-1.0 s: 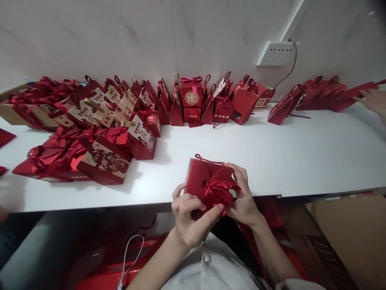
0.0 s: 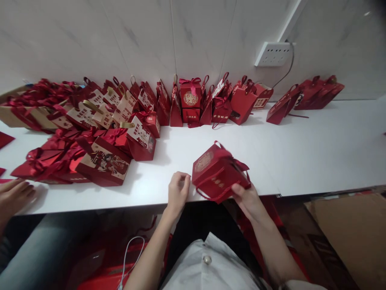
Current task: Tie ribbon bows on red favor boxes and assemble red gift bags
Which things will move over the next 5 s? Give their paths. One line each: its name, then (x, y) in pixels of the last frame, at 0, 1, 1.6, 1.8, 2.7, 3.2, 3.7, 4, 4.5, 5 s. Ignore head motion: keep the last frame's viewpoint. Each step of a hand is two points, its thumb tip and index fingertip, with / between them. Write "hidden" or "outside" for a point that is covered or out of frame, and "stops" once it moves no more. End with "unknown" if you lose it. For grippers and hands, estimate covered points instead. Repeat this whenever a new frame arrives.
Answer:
red favor box with ribbon bow: (218, 173) (219, 177) (207, 186) (206, 186) (209, 191) (209, 191) (209, 192) (209, 191) (209, 194) (229, 172)
left hand: (187, 176)/(189, 180) (188, 177)/(191, 181) (185, 176)/(186, 181) (185, 178)/(186, 181) (215, 213)/(219, 211) (215, 216)/(219, 213) (215, 216)/(220, 214) (213, 214)/(219, 215) (177, 179)/(179, 181) (194, 180)/(195, 184)
right hand: (230, 183)/(227, 165) (240, 179)/(218, 174) (208, 206)/(225, 165) (208, 205)/(225, 164) (212, 208)/(232, 166) (212, 209)/(231, 166) (212, 208)/(231, 167) (213, 207)/(231, 167) (213, 219)/(227, 168) (249, 171)/(215, 176)

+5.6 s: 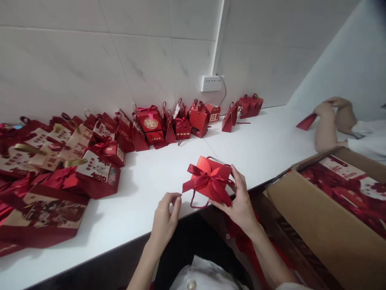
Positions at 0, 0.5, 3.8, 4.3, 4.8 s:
red favor box with ribbon bow: (210, 180) (253, 195) hidden hidden hidden
red gift bag with wedding couple illustration: (42, 217) (42, 217) (42, 217) (56, 220) (59, 229)
left hand: (179, 197)/(181, 198) (244, 208)/(254, 209) (86, 212)/(73, 209) (24, 228)/(4, 235) outside/(2, 246)
right hand: (212, 197)/(233, 165) (246, 211)/(277, 179) unknown

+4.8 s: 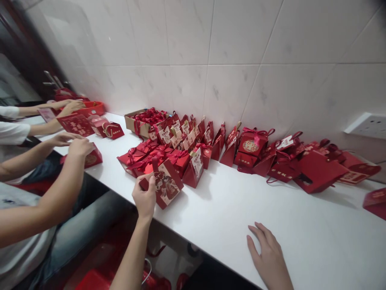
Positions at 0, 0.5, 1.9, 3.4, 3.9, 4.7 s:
red gift bag with wedding couple illustration: (165, 184) (222, 217) (243, 239) (245, 241) (242, 241) (242, 241)
left hand: (153, 176)/(152, 176) (212, 208)/(214, 209) (233, 224)/(233, 215) (240, 220)/(242, 219) (236, 225)/(238, 214) (234, 224)/(237, 222)
right hand: (249, 236)/(248, 228) (252, 233)/(251, 225) (250, 228)/(246, 223) (248, 226)/(245, 225) stops

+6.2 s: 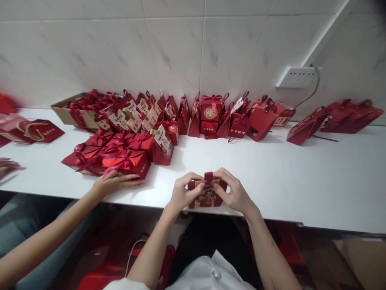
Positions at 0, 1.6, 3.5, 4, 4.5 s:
red gift bag with wedding couple illustration: (207, 194) (233, 204) (236, 203) (232, 206) (237, 206)
left hand: (202, 183)/(204, 179) (215, 228)/(218, 210) (203, 216)/(203, 187) (205, 222)/(215, 203) (194, 203)/(206, 191)
right hand: (213, 185)/(208, 175) (234, 178)/(215, 182) unknown

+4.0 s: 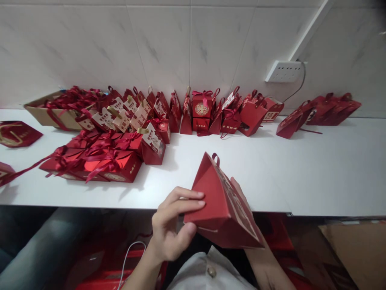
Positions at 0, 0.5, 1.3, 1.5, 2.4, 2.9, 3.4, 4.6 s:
red gift bag with wedding couple illustration: (222, 205) (227, 205) (219, 200) (222, 201) (227, 214) (238, 215) (312, 249) outside
left hand: (195, 224)/(204, 203) (184, 205)/(196, 191) (184, 194)/(193, 180) (186, 196)/(194, 180) (209, 209)/(209, 189) (226, 250)/(229, 204) outside (348, 237)/(323, 215)

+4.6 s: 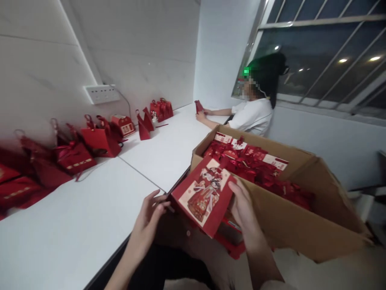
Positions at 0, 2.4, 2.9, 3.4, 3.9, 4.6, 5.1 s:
red gift bag with wedding couple illustration: (204, 194) (300, 165) (293, 174) (291, 175) (291, 170) hidden hidden
right hand: (229, 180)/(225, 181) (307, 152)/(317, 153) (295, 167)/(301, 167) (293, 170)/(299, 170) (295, 165)/(303, 169) (181, 187)/(188, 192) (117, 224)/(127, 225)

